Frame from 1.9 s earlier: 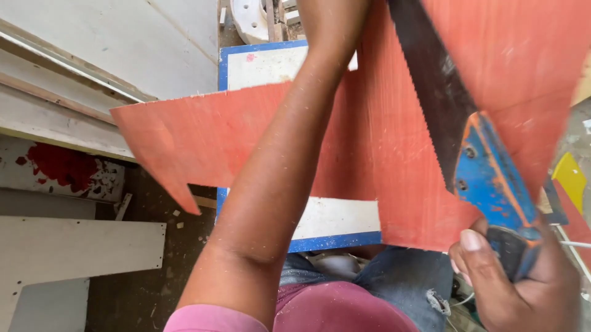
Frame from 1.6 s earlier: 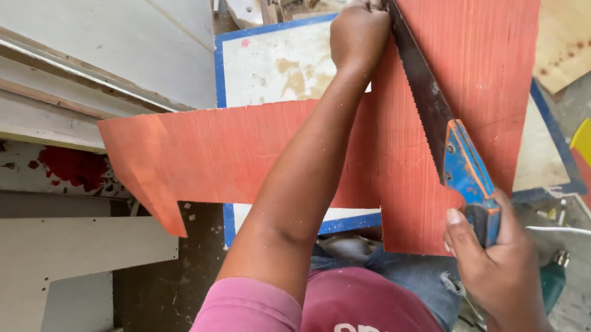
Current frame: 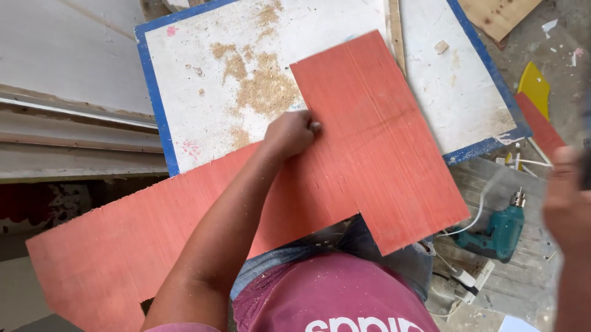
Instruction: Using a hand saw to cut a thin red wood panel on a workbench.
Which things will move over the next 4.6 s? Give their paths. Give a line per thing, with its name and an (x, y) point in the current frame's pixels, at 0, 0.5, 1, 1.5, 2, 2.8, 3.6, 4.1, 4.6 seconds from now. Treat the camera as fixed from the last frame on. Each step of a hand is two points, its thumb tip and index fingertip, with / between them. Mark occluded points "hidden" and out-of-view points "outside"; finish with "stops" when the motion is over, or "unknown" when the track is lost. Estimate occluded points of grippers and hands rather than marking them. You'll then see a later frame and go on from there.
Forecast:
red wood panel: (291, 198) (211, 194) (168, 180) (223, 153) (160, 106) (192, 136) (285, 194) (293, 181) (287, 181)
hand saw with blue handle: (585, 129) (447, 84) (440, 98) (440, 98) (440, 98) (440, 98) (416, 128) (348, 135) (343, 134)
long white wooden strip: (396, 37) (396, 37) (390, 75) outside (275, 126) (427, 24) (293, 108) stops
left hand: (311, 123)/(308, 130) (216, 131)/(211, 140) (160, 107)/(164, 116) (234, 57)/(232, 66) (149, 16)/(151, 31) (166, 41)/(160, 62) (304, 127)/(298, 116) (281, 68)/(285, 77) (290, 68)/(288, 76)
right hand: (543, 163)/(547, 133) (434, 136)/(456, 111) (369, 161)/(386, 154) (310, 179)/(316, 176) (281, 136)/(273, 121) (353, 134)/(362, 106) (432, 194)/(445, 165) (372, 190)/(369, 164) (379, 194)/(367, 168)

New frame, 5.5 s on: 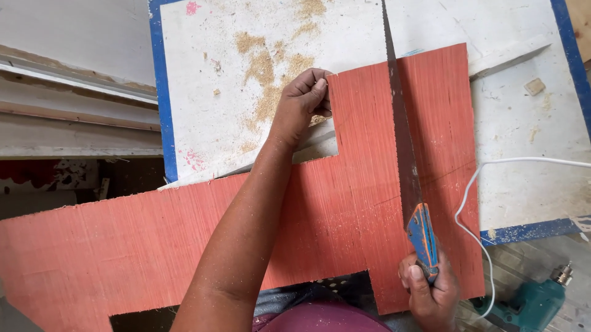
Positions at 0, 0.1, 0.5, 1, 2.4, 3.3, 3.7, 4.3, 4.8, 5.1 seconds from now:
hand saw with blue handle: (410, 184) (409, 184) (409, 185) (410, 186) (407, 185) (408, 187) (408, 185) (407, 184) (382, 209) (378, 215)
left hand: (325, 83)/(333, 87) (324, 81)/(334, 86) (323, 79)/(334, 85) (324, 78)/(334, 84) (329, 86)/(329, 92) (329, 86)/(327, 90) (330, 86)/(328, 90) (330, 88)/(330, 93) (328, 96)/(333, 93) (330, 96)/(331, 94)
right hand: (415, 265)/(417, 236) (414, 265)/(416, 235) (411, 266)/(412, 239) (413, 267)/(412, 244) (419, 257)/(408, 245) (419, 259)/(411, 257) (420, 259)/(412, 255) (414, 262)/(422, 235) (402, 298)/(414, 250) (398, 306)/(410, 257)

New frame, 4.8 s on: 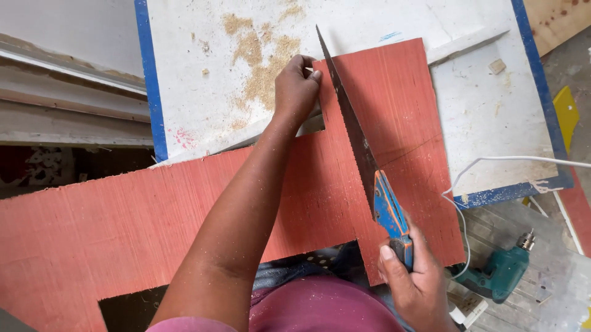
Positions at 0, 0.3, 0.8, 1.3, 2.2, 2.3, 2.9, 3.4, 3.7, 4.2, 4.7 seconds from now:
hand saw with blue handle: (368, 166) (366, 170) (368, 171) (369, 171) (358, 149) (347, 114) (345, 117) (357, 153) (339, 98) (328, 78) (347, 127)
right hand: (388, 250)/(397, 209) (385, 257)/(394, 214) (387, 259)/(397, 218) (392, 277)/(411, 223) (370, 222)/(382, 199) (360, 194)/(372, 173) (360, 196)/(378, 170) (370, 220)/(384, 195) (354, 177)/(365, 147) (346, 159)/(359, 129) (363, 201)/(378, 178)

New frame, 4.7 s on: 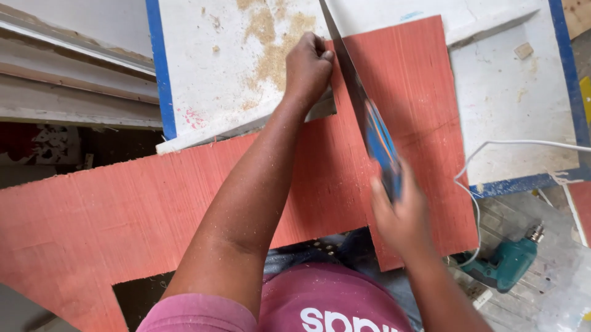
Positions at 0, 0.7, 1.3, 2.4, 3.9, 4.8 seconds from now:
hand saw with blue handle: (362, 109) (367, 122) (356, 85) (379, 152) (351, 53) (372, 133)
left hand: (326, 54)/(325, 54) (323, 61)/(323, 58) (324, 62)/(323, 59) (322, 45)/(325, 59) (329, 66)/(326, 61) (315, 50)/(312, 58)
right hand: (375, 186)/(391, 163) (383, 204)/(397, 176) (371, 168)/(382, 139) (396, 231)/(406, 203) (369, 133)/(377, 111) (385, 208)/(395, 189)

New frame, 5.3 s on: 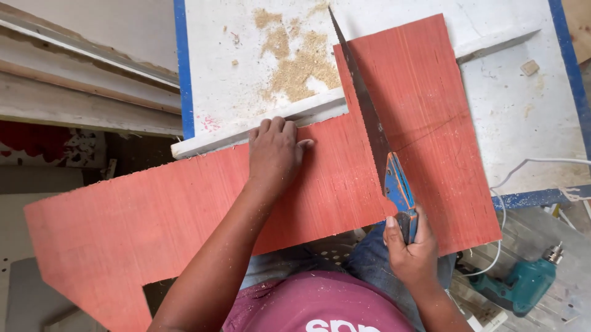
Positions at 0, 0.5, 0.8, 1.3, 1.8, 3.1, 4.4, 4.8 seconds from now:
red wood panel: (300, 189) (302, 162) (319, 164) (325, 166) (323, 165) (325, 166) stops
hand saw with blue handle: (379, 148) (377, 129) (379, 134) (382, 135) (390, 149) (393, 161) (393, 146) (382, 121)
left hand: (309, 139)/(290, 136) (303, 104)/(298, 100) (332, 62)/(328, 47) (343, 59)/(341, 52) (342, 61)/(347, 50) stops
right hand: (391, 220)/(393, 221) (380, 198)/(400, 181) (383, 205)/(397, 180) (390, 205)/(404, 180) (400, 226)/(414, 196) (399, 227)/(410, 215) (399, 208)/(407, 202) (390, 183)/(400, 166)

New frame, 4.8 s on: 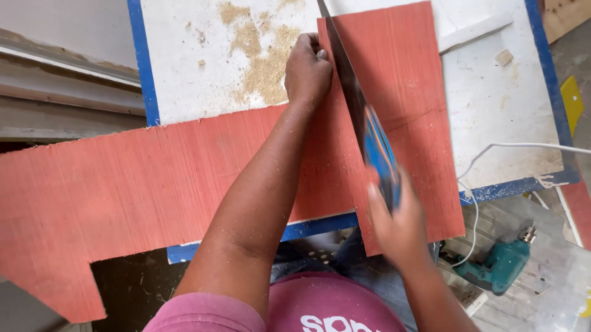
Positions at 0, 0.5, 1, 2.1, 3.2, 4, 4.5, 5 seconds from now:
red wood panel: (309, 166) (305, 143) (303, 154) (306, 152) (307, 152) (291, 156) (296, 155) (303, 153)
hand saw with blue handle: (362, 120) (360, 128) (360, 138) (336, 37) (364, 121) (336, 55) (335, 52) (366, 145)
left hand: (319, 55)/(325, 44) (304, 36)/(307, 26) (314, 42)/(316, 34) (313, 40)/(316, 37) (314, 40)/(318, 36) (313, 26)/(311, 33) (315, 41)/(318, 38) (316, 40)/(314, 51)
right hand: (373, 185)/(382, 166) (373, 204)/(384, 181) (390, 217)/(383, 184) (365, 101)/(357, 124) (395, 175)/(378, 209) (365, 116)/(343, 121) (363, 115)/(342, 117) (395, 208)/(372, 220)

